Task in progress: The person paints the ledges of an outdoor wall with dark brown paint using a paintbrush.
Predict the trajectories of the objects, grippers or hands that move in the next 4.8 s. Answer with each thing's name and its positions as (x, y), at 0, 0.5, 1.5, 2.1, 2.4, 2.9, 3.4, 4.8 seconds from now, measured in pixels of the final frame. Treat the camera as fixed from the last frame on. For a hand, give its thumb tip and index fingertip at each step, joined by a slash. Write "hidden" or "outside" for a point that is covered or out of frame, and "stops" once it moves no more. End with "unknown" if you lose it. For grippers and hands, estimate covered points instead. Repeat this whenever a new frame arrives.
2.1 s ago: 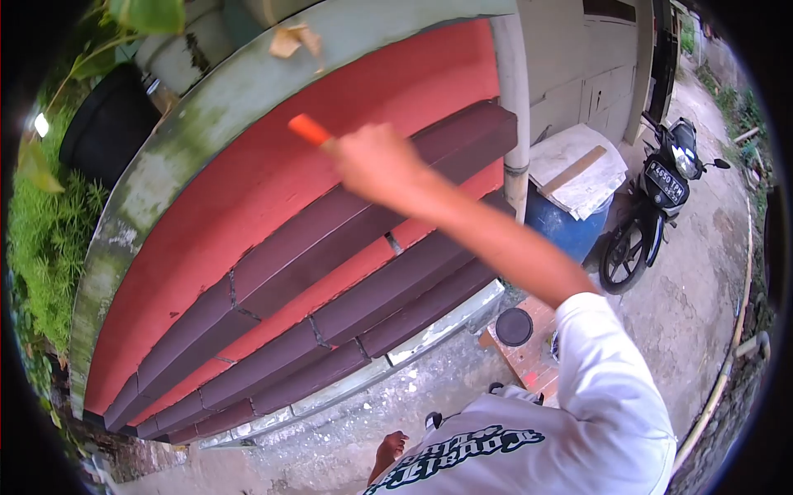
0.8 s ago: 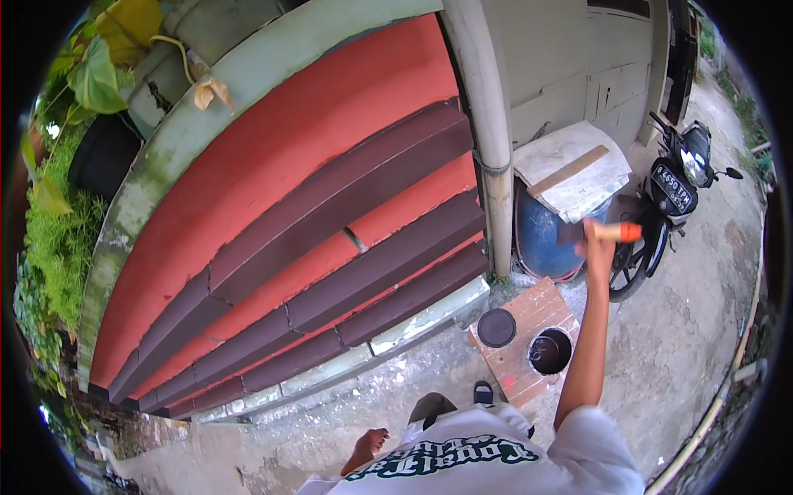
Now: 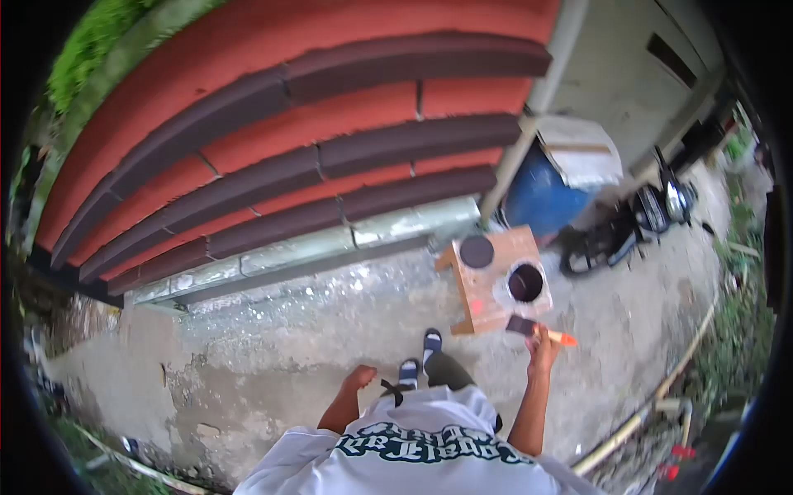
paintbrush with orange-tipped wooden handle: (541, 332) (557, 343) (521, 284) (550, 270) (505, 225) (272, 157) (191, 164) (163, 163)
left hand: (380, 370)/(376, 379) (372, 390)/(370, 395) (419, 448)/(423, 454) (404, 442)/(410, 447) (363, 417)/(368, 419) (339, 447)/(341, 451) (286, 408)/(289, 408) (214, 351)/(217, 355)
right hand: (543, 330)/(540, 331) (570, 343)/(560, 338) (521, 277)/(521, 275) (555, 268)/(553, 269) (513, 223)/(511, 218) (265, 155)/(268, 142) (190, 167)/(189, 161) (163, 167)/(160, 160)

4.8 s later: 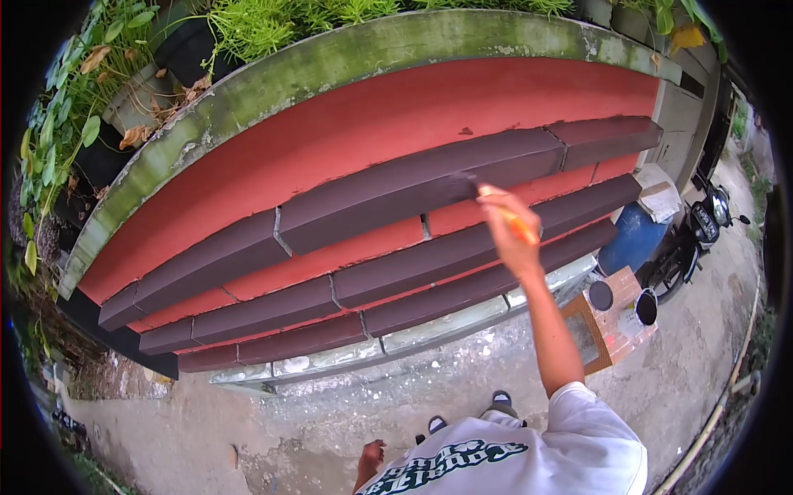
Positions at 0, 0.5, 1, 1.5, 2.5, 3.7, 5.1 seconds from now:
paintbrush with orange-tipped wooden handle: (494, 203) (495, 207) (559, 198) (539, 216) (526, 202) (413, 251) (528, 215)
left hand: (382, 440)/(385, 444) (409, 436)/(411, 435) (432, 416)/(436, 421) (450, 421)/(452, 426) (395, 436)/(398, 440) (368, 449)/(369, 452) (397, 443)/(397, 446)
right hand: (492, 208)/(485, 198) (492, 213)/(486, 205) (553, 201)/(550, 189) (535, 222)/(530, 215) (520, 201)/(515, 191) (409, 252)/(400, 244) (520, 215)/(513, 205)

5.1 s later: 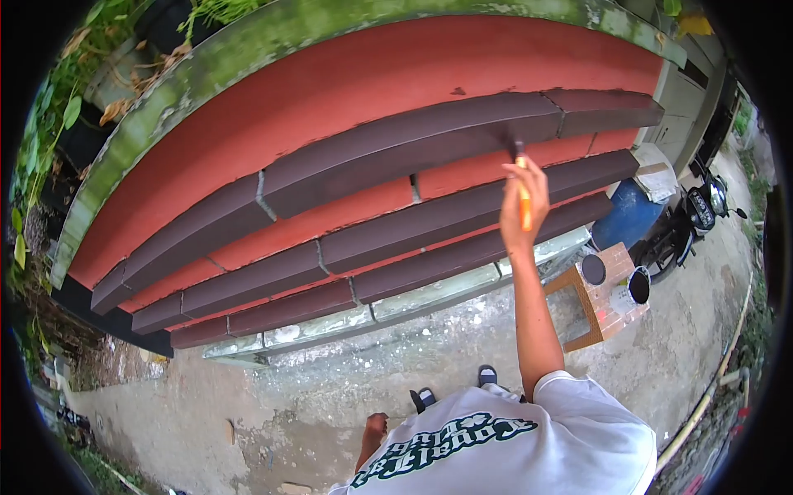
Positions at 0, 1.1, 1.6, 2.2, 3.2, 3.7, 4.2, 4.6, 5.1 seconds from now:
paintbrush with orange-tipped wooden handle: (523, 178) (558, 160) (569, 158) (397, 199) (387, 207) (276, 247) (323, 225) (332, 226) (278, 248)
left hand: (387, 414)/(388, 416) (443, 425)/(443, 426) (426, 416)/(428, 417) (385, 421)/(389, 423) (360, 434)/(365, 435) (351, 433)/(354, 431) (346, 424)/(350, 423) (350, 432)/(356, 433) (349, 428)/(354, 427)
right hand: (514, 177)/(507, 167) (553, 165)/(549, 155) (561, 158)/(556, 148) (392, 208)/(379, 201) (378, 206)/(366, 197) (274, 251)/(262, 245) (317, 226)/(306, 217) (322, 226)/(314, 218) (276, 251)/(264, 244)

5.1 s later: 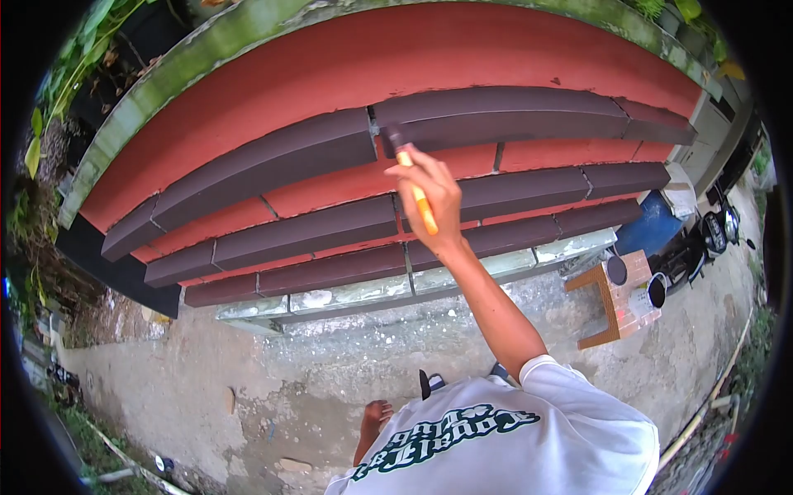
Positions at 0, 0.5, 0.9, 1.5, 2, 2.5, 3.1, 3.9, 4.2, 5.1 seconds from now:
paintbrush with orange-tipped wooden handle: (410, 176) (549, 156) (507, 163) (559, 170) (643, 159) (643, 165) (644, 163) (636, 145) (512, 163) (516, 178)
left hand: (384, 400)/(388, 399) (393, 392)/(397, 392) (408, 391)/(412, 390) (446, 378)/(448, 378) (463, 372)/(464, 372) (465, 374)/(465, 374) (446, 385)/(446, 384) (422, 383)/(424, 382) (410, 396)/(413, 394) (372, 399)/(376, 399)
right hand: (405, 180)/(395, 168) (541, 155)/(536, 145) (499, 168)/(494, 160) (553, 173)/(553, 165) (637, 158)/(637, 150) (638, 164)/(638, 157) (640, 159)/(638, 153) (629, 142)/(625, 135) (503, 168)/(496, 158) (508, 179)/(503, 171)

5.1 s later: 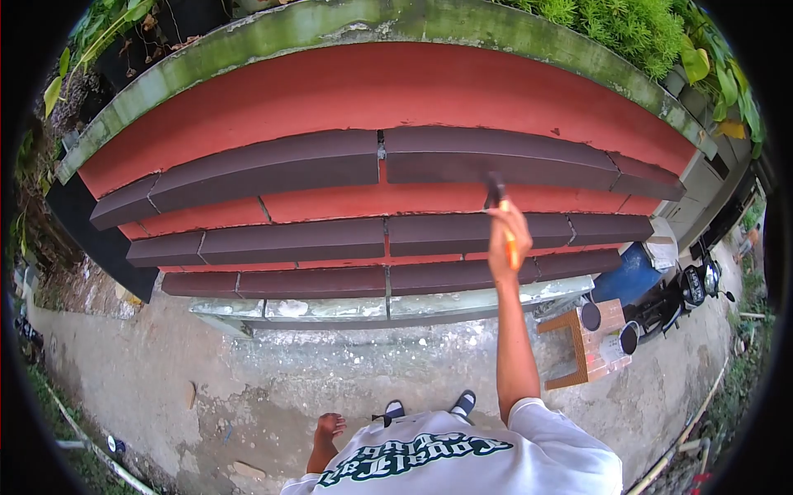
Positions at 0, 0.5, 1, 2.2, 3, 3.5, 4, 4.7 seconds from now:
paintbrush with orange-tipped wooden handle: (506, 218) (423, 222) (416, 212) (380, 212) (491, 191) (408, 203) (551, 202) (562, 202)
left hand: (337, 414)/(341, 414) (337, 419)/(341, 418) (329, 426)/(334, 425) (331, 418)/(335, 418) (333, 420)/(338, 420) (346, 421)/(351, 421) (372, 419)/(375, 421) (420, 410)/(420, 411)
right hand: (499, 218)/(494, 210) (420, 225)/(412, 219) (406, 215)/(400, 209) (376, 216)/(368, 210) (482, 188)/(474, 185) (400, 206)/(395, 201) (546, 200)/(542, 196) (559, 205)/(557, 200)

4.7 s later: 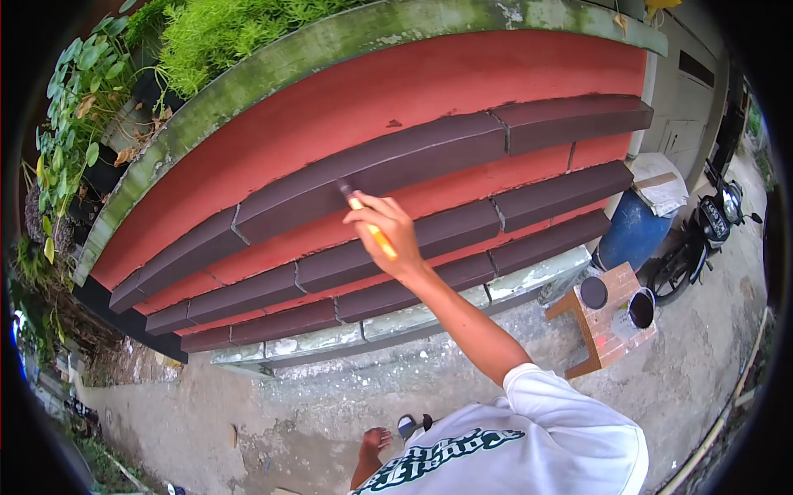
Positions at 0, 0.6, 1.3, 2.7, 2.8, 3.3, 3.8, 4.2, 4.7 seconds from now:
paintbrush with orange-tipped wooden handle: (364, 217) (515, 173) (536, 179) (258, 270) (257, 269) (242, 272) (261, 244) (243, 242) (237, 251)
left hand: (382, 428)/(386, 428) (392, 430)/(396, 430) (387, 436)/(392, 434) (330, 435)/(336, 435) (327, 436)/(333, 435) (312, 435)/(318, 435) (307, 436)/(313, 436) (312, 438)/(318, 438) (315, 437)/(321, 438)
right hand: (362, 221)/(353, 218) (509, 175)/(504, 163) (529, 176)/(521, 168) (257, 277)/(249, 275) (255, 275)/(249, 274) (240, 274)/(232, 272) (257, 243)/(251, 240) (240, 244)/(235, 241) (234, 258)/(230, 255)

